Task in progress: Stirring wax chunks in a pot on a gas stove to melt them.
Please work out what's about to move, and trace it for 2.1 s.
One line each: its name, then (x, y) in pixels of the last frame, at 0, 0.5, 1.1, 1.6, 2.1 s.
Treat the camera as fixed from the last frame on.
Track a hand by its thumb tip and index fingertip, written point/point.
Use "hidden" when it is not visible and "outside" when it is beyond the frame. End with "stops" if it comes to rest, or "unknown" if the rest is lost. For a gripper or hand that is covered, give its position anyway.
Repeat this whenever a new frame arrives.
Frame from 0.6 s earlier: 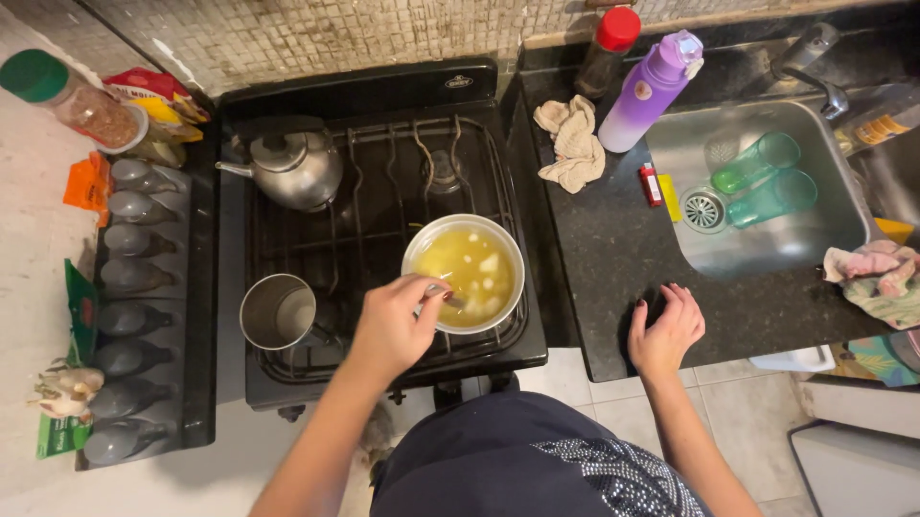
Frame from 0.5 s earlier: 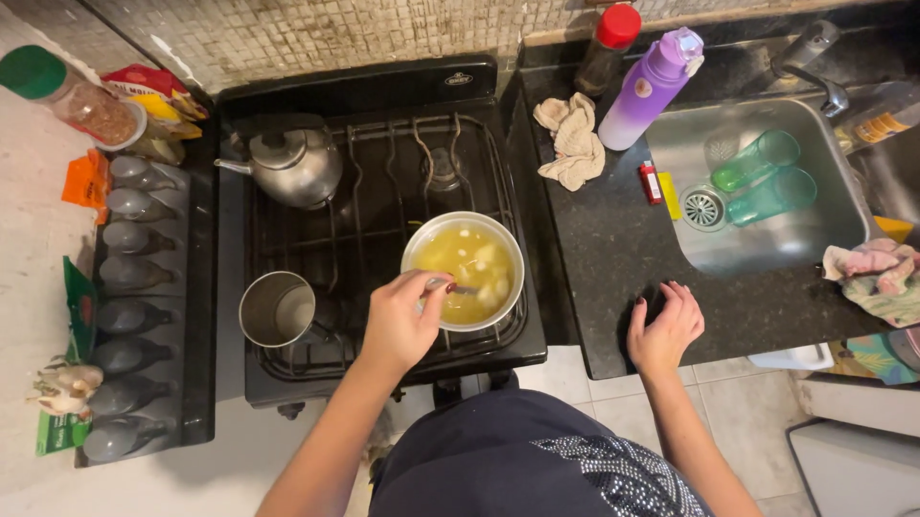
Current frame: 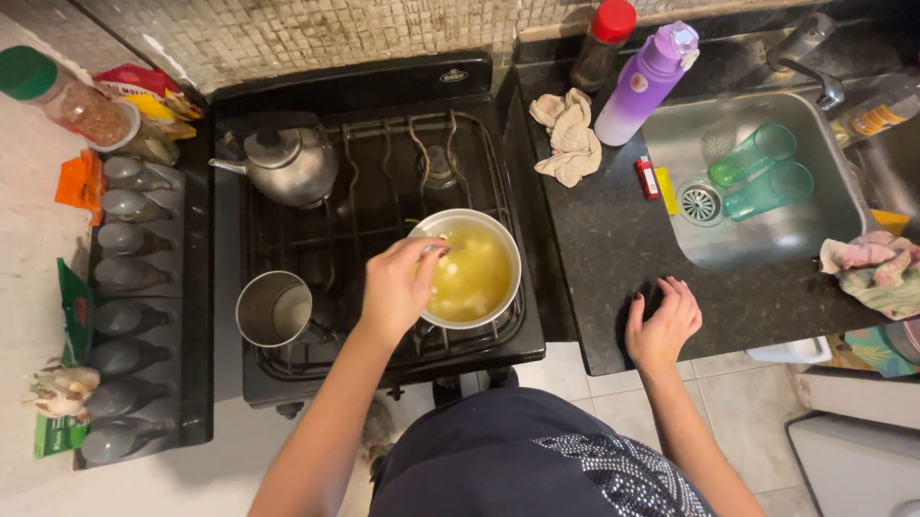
metal spoon: (433, 250) (432, 283) (459, 292) (444, 261) (434, 292)
left hand: (435, 250)/(441, 241) (430, 281)/(430, 278) (455, 291)/(462, 288) (433, 266)/(441, 257) (420, 286)/(426, 283)

